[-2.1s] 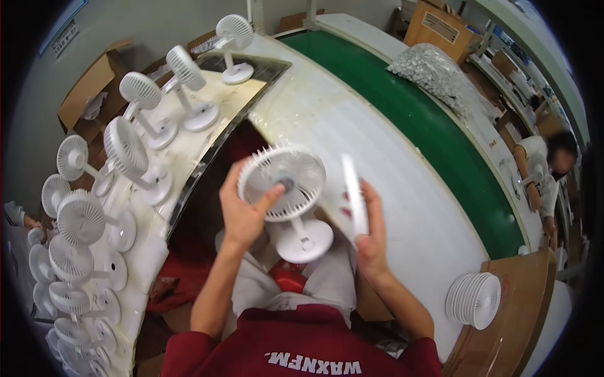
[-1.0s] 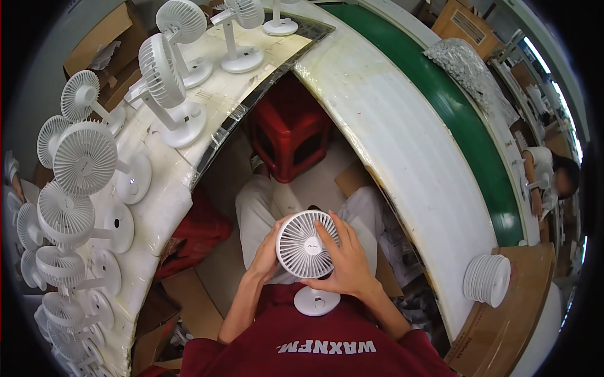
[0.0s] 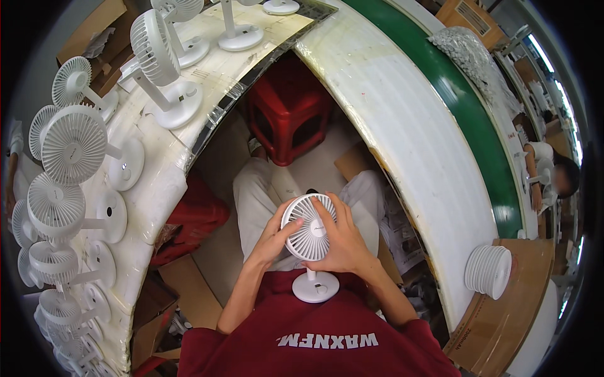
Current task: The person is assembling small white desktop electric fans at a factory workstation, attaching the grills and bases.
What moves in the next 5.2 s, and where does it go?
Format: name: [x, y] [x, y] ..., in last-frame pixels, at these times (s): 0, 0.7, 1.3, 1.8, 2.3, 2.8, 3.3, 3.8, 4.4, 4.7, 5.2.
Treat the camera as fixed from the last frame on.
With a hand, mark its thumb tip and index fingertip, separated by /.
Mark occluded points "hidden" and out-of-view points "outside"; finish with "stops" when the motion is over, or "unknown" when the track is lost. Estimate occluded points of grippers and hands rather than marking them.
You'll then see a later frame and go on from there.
white desktop fan: [311, 245] [359, 259] [383, 265] [373, 269] [314, 237] [289, 252] [276, 244] [236, 239] [237, 244] [243, 257] [243, 260]
round white fan grill: [312, 228] [392, 216] [422, 219] [409, 227] [332, 228] [304, 250] [283, 241] [234, 227] [226, 236] [235, 251] [231, 254]
left hand: [303, 223]/[300, 200] [384, 260]/[357, 185] [414, 270]/[377, 184] [399, 269]/[372, 192] [322, 240]/[329, 192] [299, 270]/[308, 218] [273, 250]/[285, 200] [213, 214]/[237, 188] [204, 220]/[220, 205] [209, 240]/[219, 222] [216, 256]/[216, 226]
right hand: [309, 261]/[316, 201] [382, 274]/[361, 200] [416, 285]/[385, 204] [393, 294]/[372, 202] [341, 232]/[352, 182] [334, 216]/[309, 225] [311, 214]/[295, 230] [217, 255]/[224, 201] [216, 267]/[209, 219] [226, 280]/[219, 232] [223, 287]/[221, 230]

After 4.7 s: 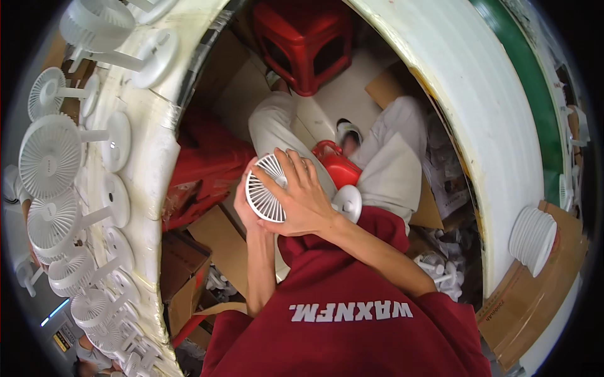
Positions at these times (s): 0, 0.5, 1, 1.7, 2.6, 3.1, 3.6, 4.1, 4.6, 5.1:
white desktop fan: [283, 192] [283, 195] [261, 228] hidden [74, 233] [74, 238] hidden hidden hidden hidden
round white fan grill: [274, 187] [270, 190] [251, 237] hidden [57, 218] [60, 222] hidden hidden hidden hidden
round white fan grill: [545, 245] [545, 245] [545, 245] [545, 245] [545, 245] [545, 245] [545, 245] [541, 242] [560, 217] [480, 85]
left hand: [246, 179]/[254, 160] [255, 195]/[252, 164] [247, 267]/[204, 235] unknown
right hand: [267, 218]/[256, 169] [265, 226]/[257, 168] [466, 45]/[464, 47] [431, 28]/[432, 34] [436, 41]/[437, 47] [434, 50]/[433, 54] [434, 104]/[436, 98] [511, 240]/[530, 241] [532, 234]/[541, 232] [482, 86]/[485, 81]

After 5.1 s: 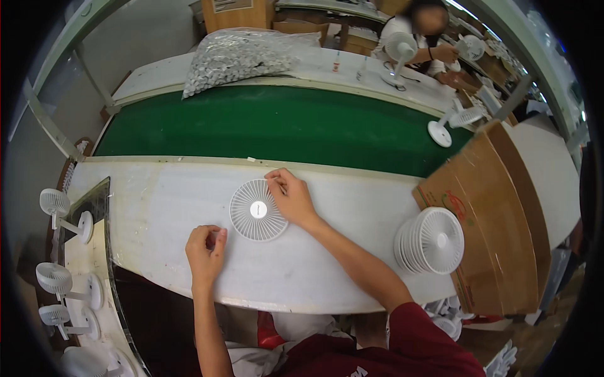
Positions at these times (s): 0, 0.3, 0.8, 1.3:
round white fan grill: [259, 209] [211, 287] [198, 310] [195, 302]
left hand: [222, 236]/[217, 233] [204, 298]/[190, 294] [199, 317]/[182, 312] [205, 297]/[176, 276]
right hand: [272, 187]/[271, 179] [226, 270]/[220, 249] [214, 294]/[206, 271] [211, 290]/[193, 274]

